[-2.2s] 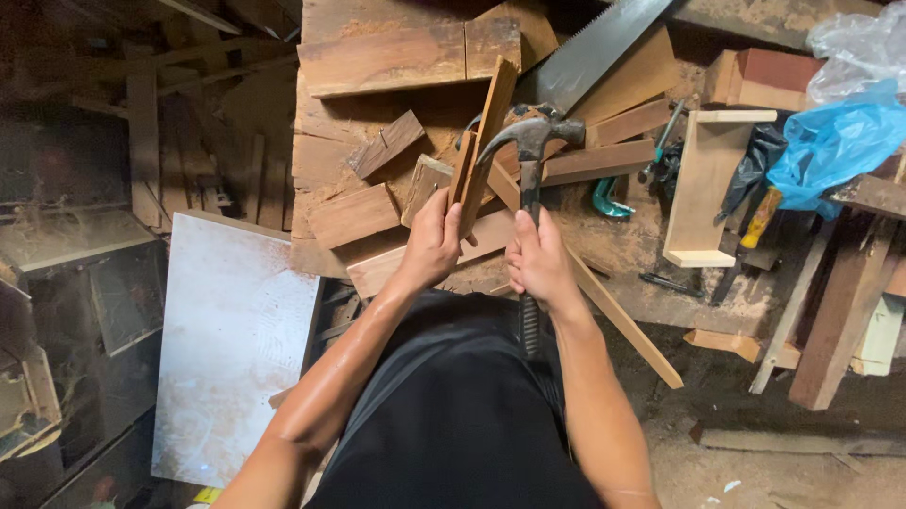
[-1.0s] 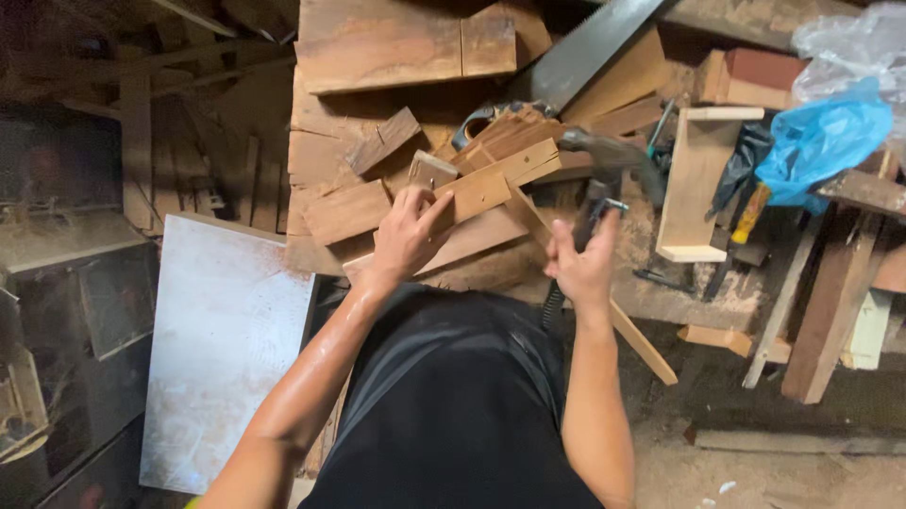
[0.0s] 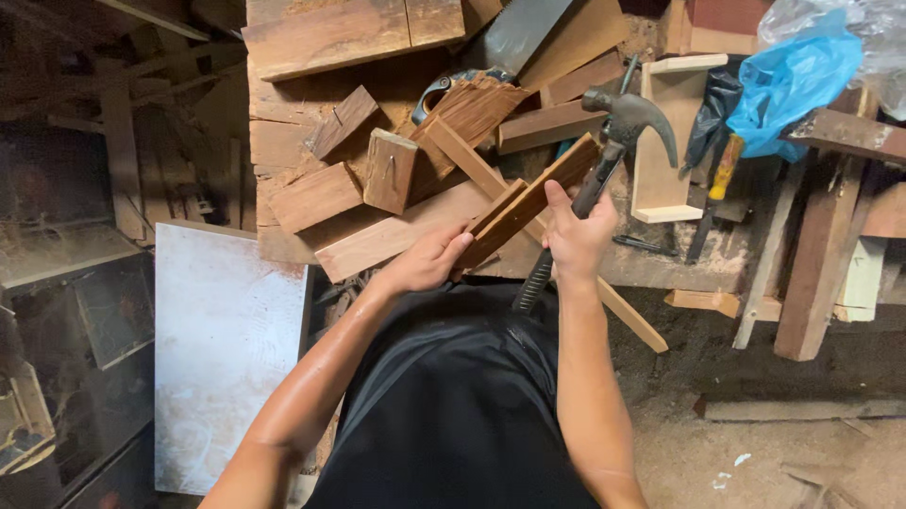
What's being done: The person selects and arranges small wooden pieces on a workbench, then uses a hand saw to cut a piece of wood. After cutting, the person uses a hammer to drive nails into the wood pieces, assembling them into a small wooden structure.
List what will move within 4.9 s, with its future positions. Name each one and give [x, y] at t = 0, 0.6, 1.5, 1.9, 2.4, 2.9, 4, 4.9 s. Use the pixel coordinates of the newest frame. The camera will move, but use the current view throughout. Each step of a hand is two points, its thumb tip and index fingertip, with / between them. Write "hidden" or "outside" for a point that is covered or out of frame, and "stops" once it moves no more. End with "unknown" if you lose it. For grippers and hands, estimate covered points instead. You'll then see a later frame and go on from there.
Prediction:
claw hammer with black grip: [587, 195] [599, 182] [583, 171] [596, 183] [623, 197] [595, 204] [630, 207] [596, 211]
T-shaped piece of striped slat and short dark slat: [527, 205] [536, 200] [492, 158] [508, 158] [520, 151] [437, 119] [545, 100] [485, 131]
left hand: [471, 235]/[479, 232] [485, 232]/[497, 231] [470, 208]/[478, 227] [480, 203]/[477, 231] [478, 197]/[489, 202] [478, 178]/[482, 163] [443, 138]/[457, 132] [464, 188]/[440, 182]
right hand: [553, 182]/[565, 185] [571, 178]/[578, 175] [557, 183]/[567, 167] [566, 200]/[576, 195] [590, 194]/[596, 188] [556, 203]/[565, 184] [604, 196]/[605, 192] [567, 211]/[568, 205]

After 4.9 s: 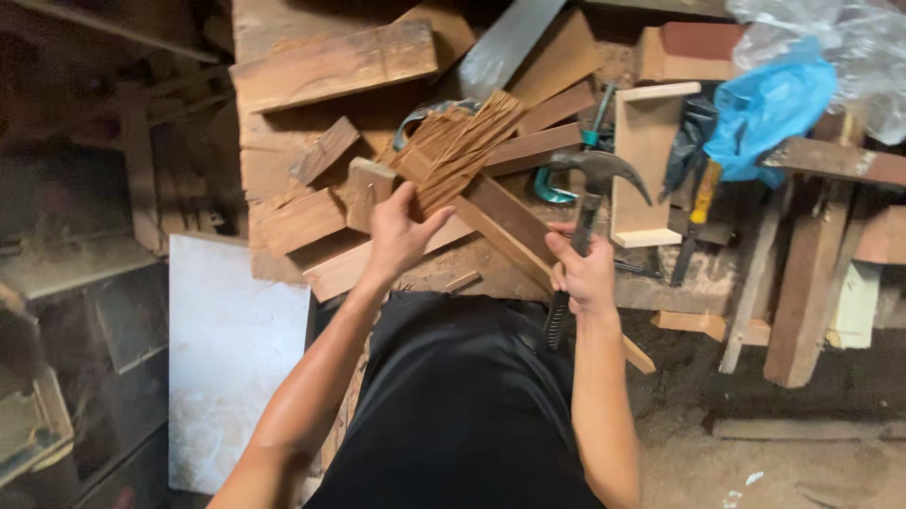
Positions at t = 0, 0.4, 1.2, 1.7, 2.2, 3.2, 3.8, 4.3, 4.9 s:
claw hammer with black grip: [580, 238] [593, 233] [582, 222] [592, 226] [529, 211] [557, 220] [552, 234] [557, 228] [559, 232]
T-shaped piece of striped slat and short dark slat: [470, 156] [478, 156] [487, 133] [551, 100] [486, 84] [531, 87] [493, 95] [512, 95] [514, 94]
smooth reddish-brown wooden block: [302, 222] [302, 222] [324, 218] [371, 189] [456, 195] [456, 214] stops
left hand: [449, 212]/[426, 204] [454, 205]/[431, 176] [338, 221]/[331, 190] [404, 217]/[366, 179] [455, 197]/[433, 157] [454, 232]/[432, 190] [498, 223]/[500, 207] [500, 228]/[507, 209] [497, 221]/[502, 196]
right hand: [551, 236]/[553, 230] [561, 233]/[565, 228] [556, 218]/[559, 215] [579, 216]/[583, 212] [503, 200]/[509, 188] [536, 210]/[539, 199] [528, 221]/[528, 215] [519, 231]/[525, 222] [514, 236]/[522, 223]

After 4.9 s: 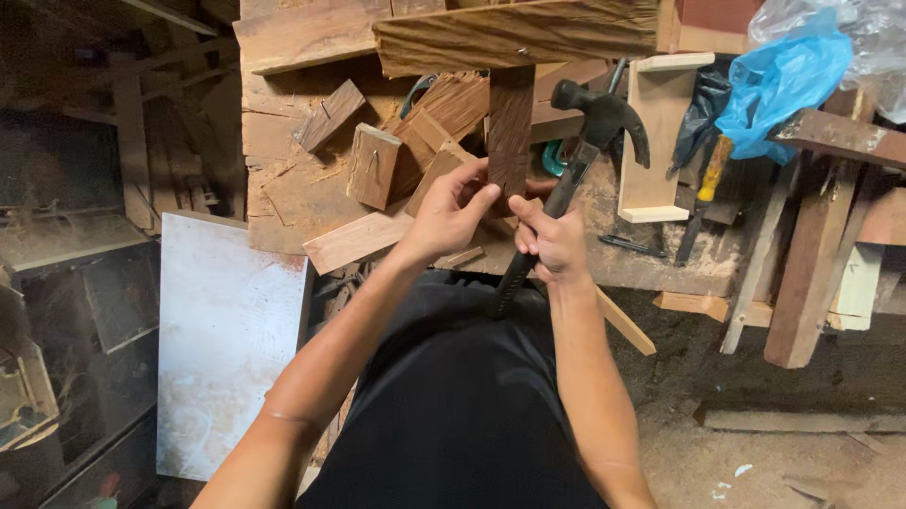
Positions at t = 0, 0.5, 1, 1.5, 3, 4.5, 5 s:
claw hammer with black grip: [561, 195] [587, 192] [535, 178] [557, 201] stops
T-shaped piece of striped slat and short dark slat: [514, 45] [412, 60] [462, 100] [543, 119] [618, 110] stops
pale wooden board with two end caps: [658, 137] [658, 137] [658, 137] [658, 137] [629, 146] [813, 208] [813, 208]
left hand: [495, 185]/[500, 160] [421, 183]/[445, 139] [452, 211]/[465, 181] [522, 228]/[533, 201] [611, 214]/[611, 185] [618, 207]/[616, 177] [616, 203]/[616, 172]
right hand: [514, 200]/[522, 188] [557, 187]/[564, 198] [528, 191]/[551, 176] [608, 210]/[614, 199] [608, 180]/[649, 163] [658, 162]/[672, 145] [615, 189]/[612, 179]

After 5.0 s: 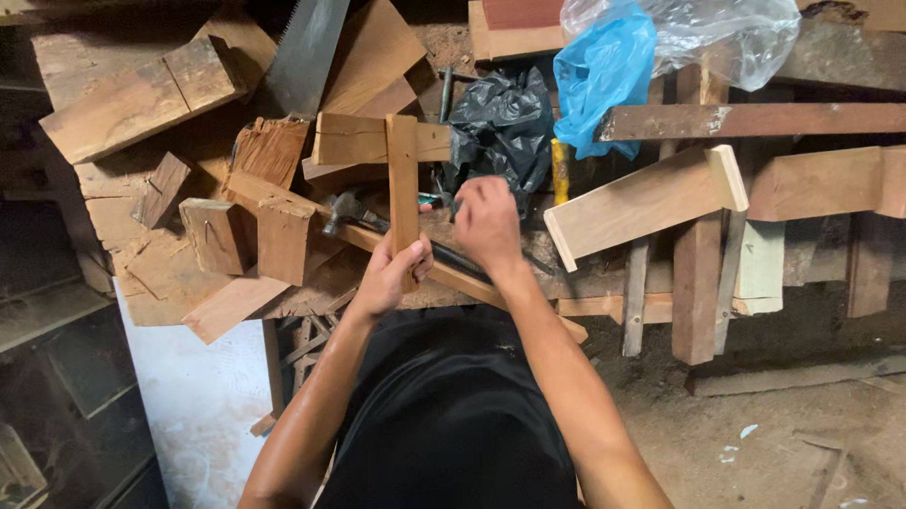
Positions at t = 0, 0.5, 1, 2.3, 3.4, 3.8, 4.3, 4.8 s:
T-shaped piece of striped slat and short dark slat: [398, 144] [396, 135] [374, 145] [357, 194] [340, 174] [330, 161] [339, 157] [348, 158]
smooth reddish-brown wooden block: [283, 239] [283, 239] [283, 239] [283, 239] [311, 243] [332, 241] [341, 242] [344, 245]
black plastic bag: [500, 130] [508, 148] [512, 147] [471, 152] stops
left hand: [420, 243]/[427, 206] [420, 236]/[428, 199] [402, 242]/[410, 206] [367, 294]/[350, 251] [303, 230]/[286, 214] [330, 228]/[318, 209] [337, 227]/[328, 214] [340, 225]/[334, 214]
right hand: [458, 212]/[453, 203] [522, 154]/[534, 141] [512, 160]/[509, 156] [367, 227]/[371, 230] [357, 185]/[372, 181] [338, 169]/[353, 160] [344, 167]/[355, 151] [346, 212]/[355, 209]

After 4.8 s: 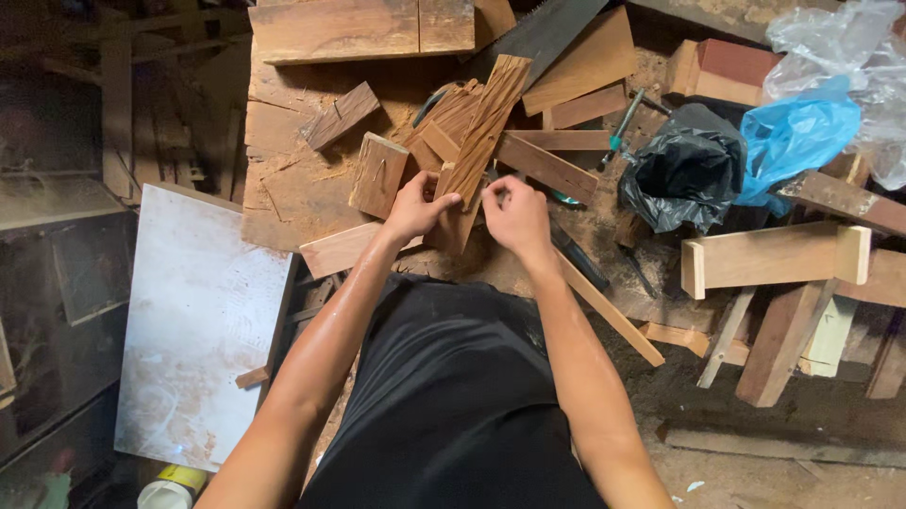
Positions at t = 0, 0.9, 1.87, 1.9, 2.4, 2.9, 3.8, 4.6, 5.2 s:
claw hammer with black grip: [552, 230] [552, 230] [546, 247] [545, 252] [614, 239] [594, 207] [458, 209] [593, 279] [520, 230]
T-shaped piece of striped slat and short dark slat: [486, 133] [477, 128] [361, 100] [356, 93] [424, 90] [429, 92] [355, 108] [480, 161] [477, 136]
smooth reddish-brown wooden block: [452, 215] [455, 211] [404, 204] [401, 203] [434, 209] [433, 214] [361, 225] [433, 240] [455, 205]
long wooden stick with a wide crossboard: [549, 252] [549, 252] [534, 244] [532, 245] [600, 166] [637, 160] [641, 152] stops
left hand: [457, 195]/[444, 182] [456, 194]/[444, 182] [376, 181]/[384, 176] [375, 182]/[383, 177] [416, 185]/[427, 165] [415, 184]/[423, 165] [348, 202]/[360, 180] [443, 219]/[445, 208] [445, 199]/[435, 158]
right hand: [492, 184]/[494, 184] [503, 181]/[515, 191] [504, 241]/[531, 229] [503, 239]/[530, 232] [582, 213]/[600, 220] [584, 181]/[593, 190] [419, 186]/[430, 172] [597, 233]/[597, 242] [493, 196]/[504, 203]

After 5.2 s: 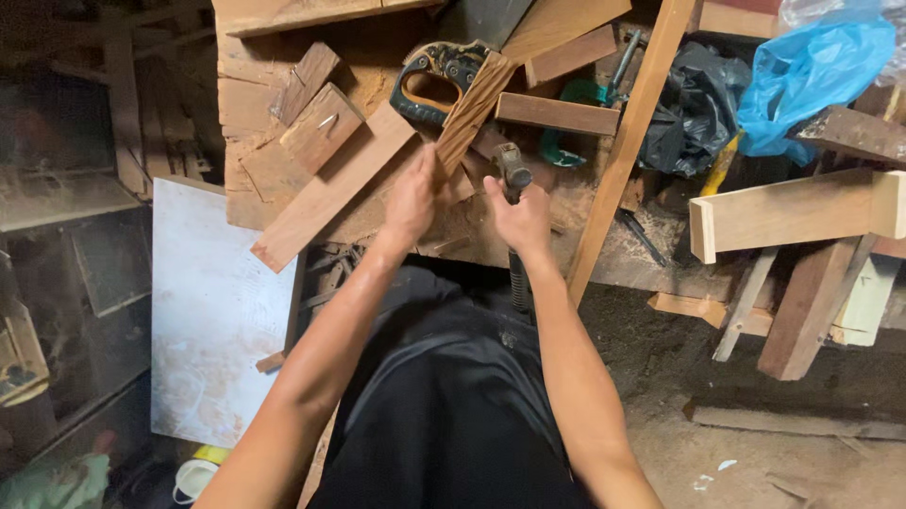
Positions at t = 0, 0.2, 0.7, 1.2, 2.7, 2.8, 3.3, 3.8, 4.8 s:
claw hammer with black grip: [515, 212] [520, 201] [536, 192] [575, 147] [532, 190] [516, 199] [466, 188] [428, 183] [428, 158]
T-shaped piece of striped slat and short dark slat: [474, 116] [476, 117] [477, 155] [493, 155] [482, 168] [479, 168] [514, 138] stops
smooth reddish-brown wooden block: [450, 188] [452, 176] [442, 199] [459, 201] [475, 188] [475, 188] [439, 162] stops
long thick brown wooden block: [558, 115] [558, 115] [557, 104] [599, 88] [634, 69] stops
left hand: [443, 183]/[431, 140] [432, 192]/[423, 142] [447, 212]/[432, 157] [457, 195]/[453, 159] [468, 199]/[461, 157] [463, 190]/[450, 154] [478, 195]/[475, 185] [448, 180]/[442, 173] [460, 176]/[464, 183]
right hand: [489, 178]/[502, 185] [491, 180]/[503, 186] [506, 163]/[537, 155] [541, 126]/[603, 127] [511, 159]/[517, 179] [497, 163]/[500, 173] [475, 165]/[482, 149] [475, 161]/[475, 156] [483, 165]/[440, 178]

